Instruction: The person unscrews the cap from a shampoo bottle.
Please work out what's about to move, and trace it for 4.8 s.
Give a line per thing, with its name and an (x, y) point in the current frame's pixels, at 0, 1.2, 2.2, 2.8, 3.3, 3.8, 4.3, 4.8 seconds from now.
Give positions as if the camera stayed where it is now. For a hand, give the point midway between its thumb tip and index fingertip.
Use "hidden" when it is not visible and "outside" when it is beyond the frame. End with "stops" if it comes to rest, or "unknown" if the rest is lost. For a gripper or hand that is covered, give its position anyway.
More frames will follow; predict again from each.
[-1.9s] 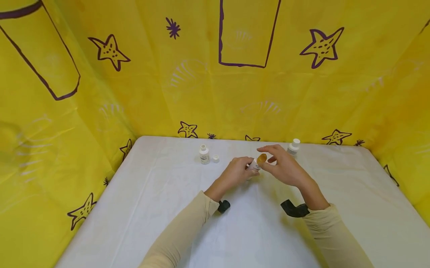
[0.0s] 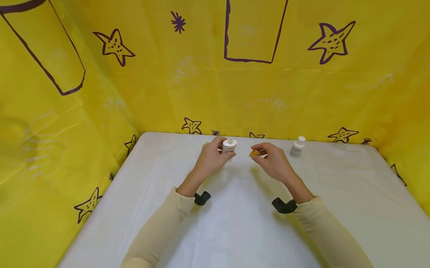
white bottle with purple label: (228, 147) (199, 157) stops
golden oval cap: (255, 153) (221, 164) stops
left hand: (231, 149) (200, 155) (200, 155) (204, 143) (236, 135) (265, 140) (281, 142) (288, 142)
right hand: (251, 153) (218, 165) (222, 165) (247, 155) (278, 146) (301, 144) (305, 142) (303, 136)

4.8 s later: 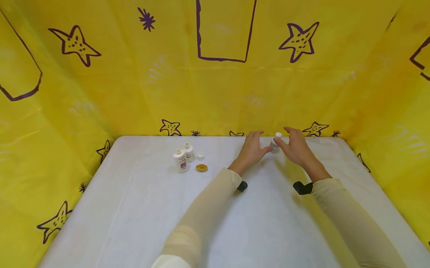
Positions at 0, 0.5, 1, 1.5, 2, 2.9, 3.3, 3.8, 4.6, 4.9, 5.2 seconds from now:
white bottle with gray label: (275, 144) (275, 142) (276, 145) (275, 148) (263, 148) (246, 149) (243, 152) (238, 155) (236, 159) stops
white round cap: (278, 136) (278, 135) (279, 140) (278, 142) (266, 143) (251, 142) (249, 145) (246, 148) (244, 150) stops
left hand: (266, 139) (276, 140) (280, 146) (278, 149) (265, 151) (250, 152) (248, 155) (244, 158) (242, 163) stops
right hand: (279, 133) (276, 135) (278, 140) (275, 141) (262, 143) (248, 141) (245, 146) (242, 149) (239, 152) (238, 148) (238, 154)

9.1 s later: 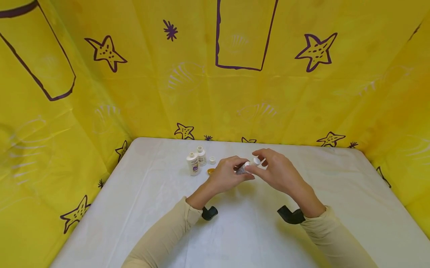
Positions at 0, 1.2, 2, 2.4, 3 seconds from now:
white bottle with gray label: (245, 168) (243, 156) (238, 141) (236, 146) (237, 150)
white round cap: (257, 161) (261, 157) (257, 148) (255, 154) (253, 158)
left hand: (252, 173) (247, 158) (241, 142) (238, 147) (238, 151)
right hand: (248, 163) (256, 158) (253, 149) (251, 155) (250, 159)

